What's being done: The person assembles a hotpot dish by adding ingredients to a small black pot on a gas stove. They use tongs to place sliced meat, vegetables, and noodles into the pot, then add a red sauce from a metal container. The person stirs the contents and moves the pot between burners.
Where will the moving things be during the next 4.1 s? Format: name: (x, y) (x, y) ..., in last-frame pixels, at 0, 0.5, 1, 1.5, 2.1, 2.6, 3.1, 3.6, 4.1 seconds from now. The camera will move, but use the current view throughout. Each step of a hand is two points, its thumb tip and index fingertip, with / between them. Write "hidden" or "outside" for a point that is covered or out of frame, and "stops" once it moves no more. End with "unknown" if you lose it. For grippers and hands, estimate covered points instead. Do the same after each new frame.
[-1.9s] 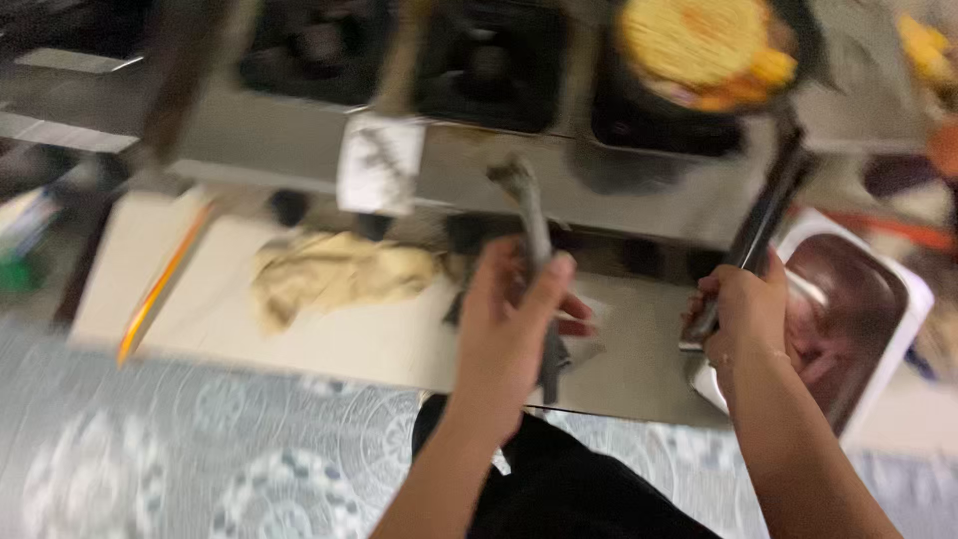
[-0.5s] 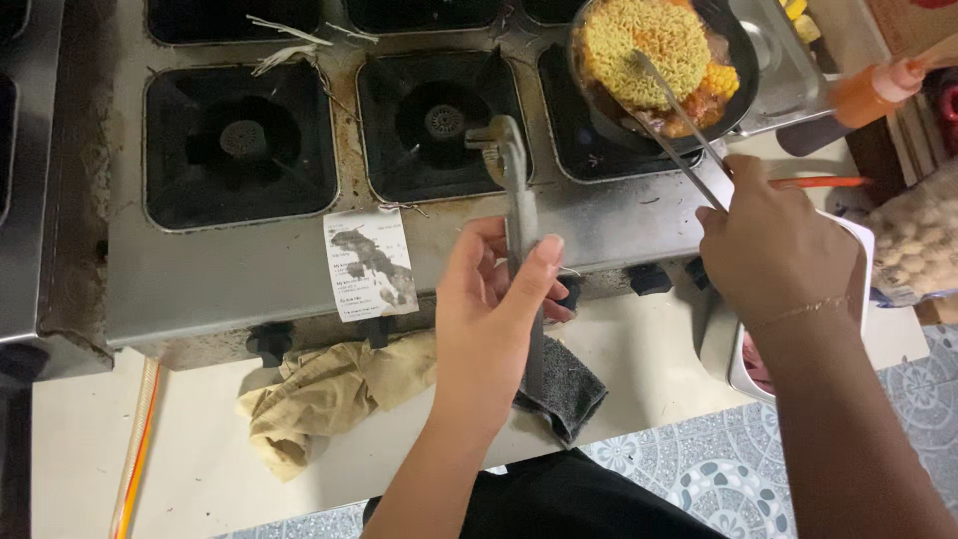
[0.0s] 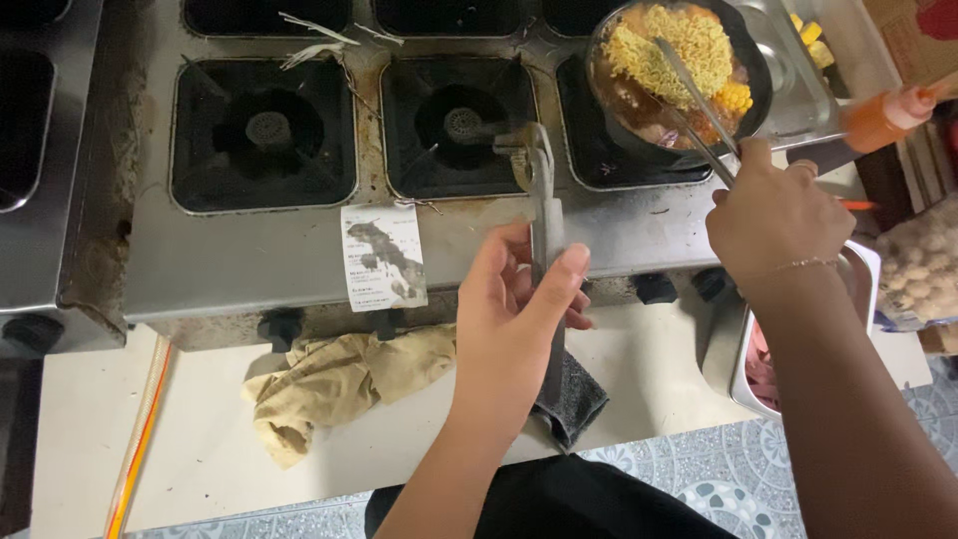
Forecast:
grey metal pot gripper: (548, 244) (554, 241) (562, 236) (567, 237) (572, 238) (583, 235) (582, 232) (594, 235) (592, 240)
long metal tongs: (716, 135) (744, 106) (758, 103) (751, 119) (837, 159) (852, 81) (769, 86) (814, 140) (830, 43)
instant noodle block: (674, 52) (681, 39) (678, 34) (666, 35) (709, 41) (684, 46) (682, 40) (678, 49) (692, 46)
left hand: (578, 255)/(561, 243) (580, 250)/(565, 242) (587, 252)/(576, 242) (593, 248)/(585, 237) (597, 248)/(588, 239) (605, 243)/(600, 237) (603, 240)/(598, 235) (615, 243)/(610, 235) (614, 248)/(611, 241)
right hand: (720, 198)/(750, 158) (751, 167)/(789, 124) (767, 162)/(805, 107) (758, 152)/(774, 152) (839, 145)/(777, 179) (832, 178)/(838, 153) (801, 153)/(822, 130) (811, 137)/(795, 165) (816, 110)/(829, 104)

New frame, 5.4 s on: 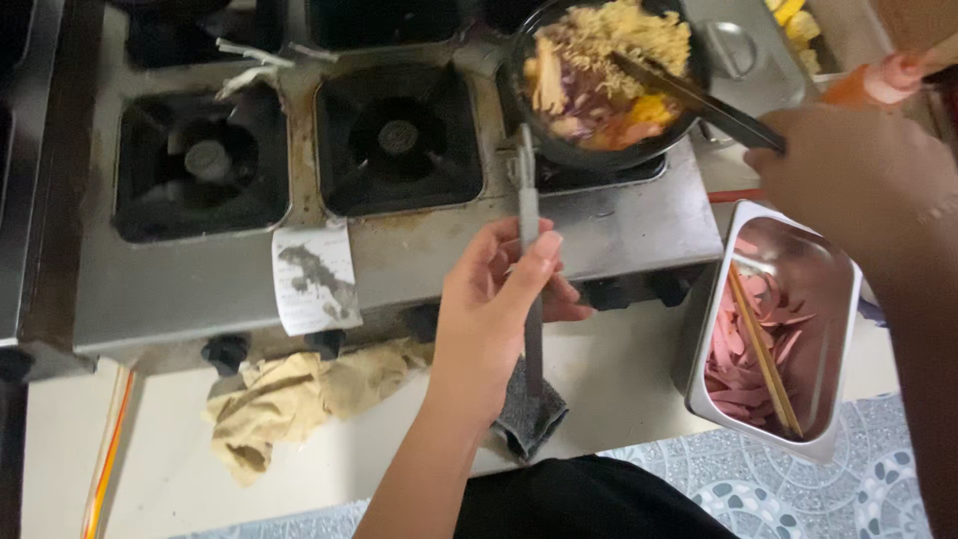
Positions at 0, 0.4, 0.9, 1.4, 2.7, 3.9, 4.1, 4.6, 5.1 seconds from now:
grey metal pot gripper: (530, 244) (535, 243) (532, 258) (535, 264) (542, 272) (535, 273) (540, 278) (535, 275) (542, 281)
long metal tongs: (718, 114) (732, 88) (707, 96) (727, 80) (742, 101) (777, 31) (767, 62) (776, 37) (799, 61)
instant noodle block: (621, 45) (623, 36) (603, 58) (610, 63) (610, 74) stops
yellow corn cob piece: (650, 111) (650, 111) (650, 111) (650, 111) (640, 110) (623, 80) stops
left hand: (548, 243)/(552, 232) (557, 251)/(554, 238) (558, 263)/(548, 244) (557, 269)/(548, 251) (565, 278)/(560, 259) (556, 279)/(556, 263) (564, 279)/(562, 265) (555, 283)/(554, 267) (563, 288)/(564, 270)
right hand: (759, 172)/(772, 152) (766, 137)/(796, 124) (737, 127)/(752, 119) (763, 118)/(780, 106) (816, 127)/(851, 118) (805, 84)/(828, 75) (815, 83)/(838, 68) (785, 92)/(805, 76) (773, 111)/(788, 92)

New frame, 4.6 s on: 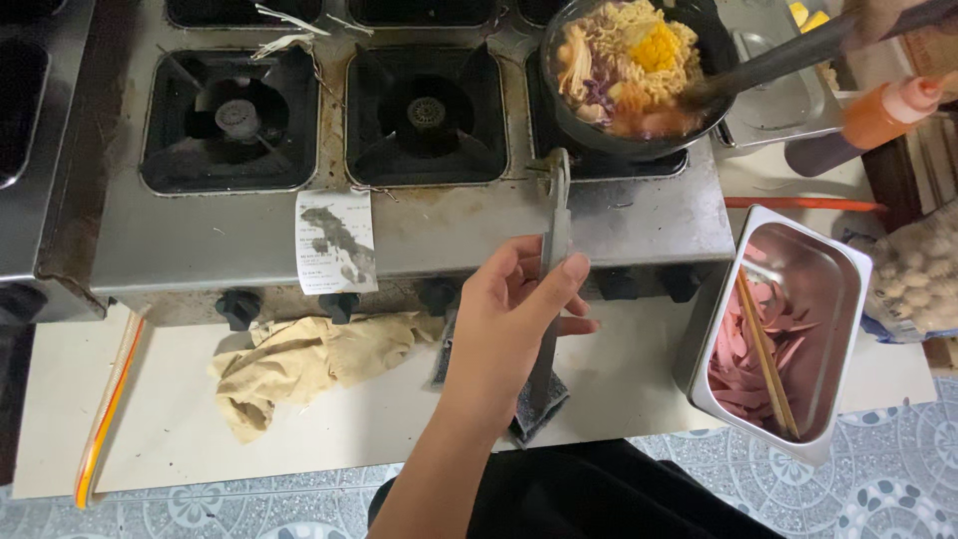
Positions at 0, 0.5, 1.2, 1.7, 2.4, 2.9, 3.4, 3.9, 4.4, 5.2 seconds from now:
grey metal pot gripper: (555, 255) (562, 261) (555, 254) (558, 249) (542, 249) (539, 248) (547, 247) (558, 254) (571, 269) (581, 284)
long metal tongs: (801, 52) (822, 76) (724, 101) (732, 137) (664, 86) (719, 106) (739, 144) (748, 102) (798, 90) (667, 69)
left hand: (577, 261)/(573, 250) (583, 267)/(582, 255) (575, 259)/(575, 250) (579, 253)/(577, 242) (559, 251)/(560, 241) (558, 249)/(557, 239) (567, 248)/(568, 239) (580, 258)/(577, 248) (593, 271)/(588, 260) (608, 280)/(603, 262)
right hand: (806, 106)/(826, 93) (793, 123)/(809, 106) (761, 112)/(772, 88) (761, 197)/(770, 187) (741, 150)/(698, 68) (742, 156)/(732, 122) (758, 179)/(757, 166) (777, 152)/(779, 122) (800, 153)/(804, 118) (737, 118)/(711, 63)

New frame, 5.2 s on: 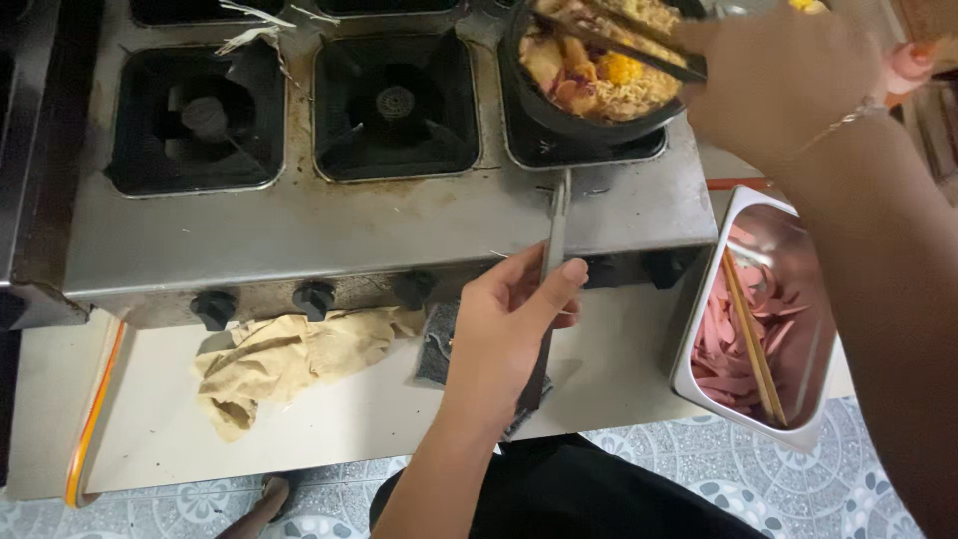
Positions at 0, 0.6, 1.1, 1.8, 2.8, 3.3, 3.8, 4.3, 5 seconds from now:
long metal tongs: (644, 42) (676, 43) (728, 54) (683, 108) (678, 62) (662, 97) (772, 125) (737, 69) (659, 107)
left hand: (577, 264)/(577, 247) (559, 260)/(562, 244) (557, 259)/(560, 242) (560, 260)/(565, 244) (560, 262)/(562, 245) (571, 269)/(573, 251) (565, 267)/(567, 252) stops
right hand: (719, 91)/(690, 34) (741, 90)/(727, 31) (774, 107)/(773, 57) (725, 160)/(727, 93) (727, 126)/(726, 69) (700, 151)/(696, 94) (855, 172)/(817, 118) (821, 115)/(786, 84) (708, 157)/(699, 116)

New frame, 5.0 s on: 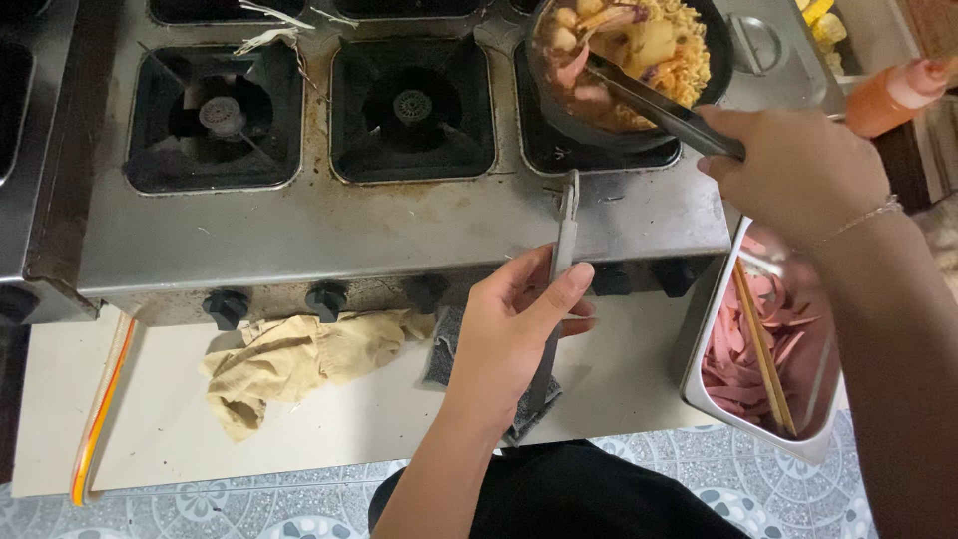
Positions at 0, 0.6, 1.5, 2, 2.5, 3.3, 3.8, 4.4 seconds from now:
grey metal pot gripper: (563, 269) (572, 268) (568, 280) (561, 277) (566, 295) (526, 324) (553, 311) (749, 225)
long metal tongs: (681, 120) (700, 112) (842, 85) (785, 72) (828, 171) (714, 224) stops
left hand: (584, 270)/(585, 254) (596, 269)/(595, 252) (595, 278)/(591, 259) (588, 276)/(585, 258) (597, 299)/(580, 275) (550, 327)/(521, 280) (584, 313)/(560, 271) (678, 258)/(672, 238)
right hand: (723, 168)/(714, 126) (733, 172)/(738, 147) (829, 99)/(828, 79) (807, 82)/(810, 59) (789, 244)/(806, 224) (603, 316)/(634, 290) (604, 321)/(599, 319) (731, 268)/(721, 254)

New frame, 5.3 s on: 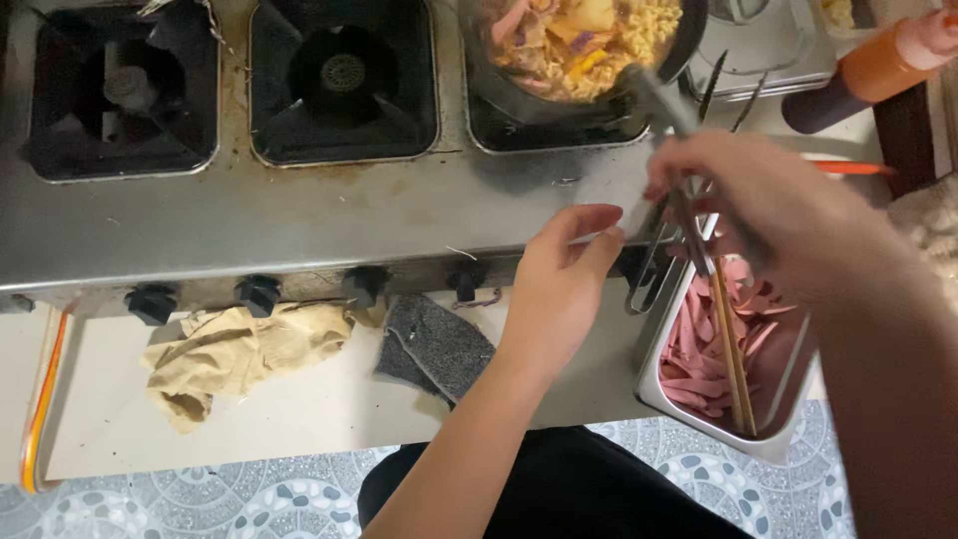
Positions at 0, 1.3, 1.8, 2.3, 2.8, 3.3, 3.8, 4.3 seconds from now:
grey metal pot gripper: (693, 165) (681, 222) outside outside outside outside outside outside
small black pot: (581, 33) (613, 118) outside outside outside outside outside outside
instant noodle block: (636, 42) (661, 110) outside outside outside outside outside outside
yellow corn cob piece: (585, 64) (608, 113) outside outside outside outside outside outside
left hand: (614, 233)/(617, 211) (713, 204)/(695, 231) outside outside outside outside outside outside
right hand: (684, 168)/(677, 189) (677, 234)/(654, 247) outside outside outside outside outside outside

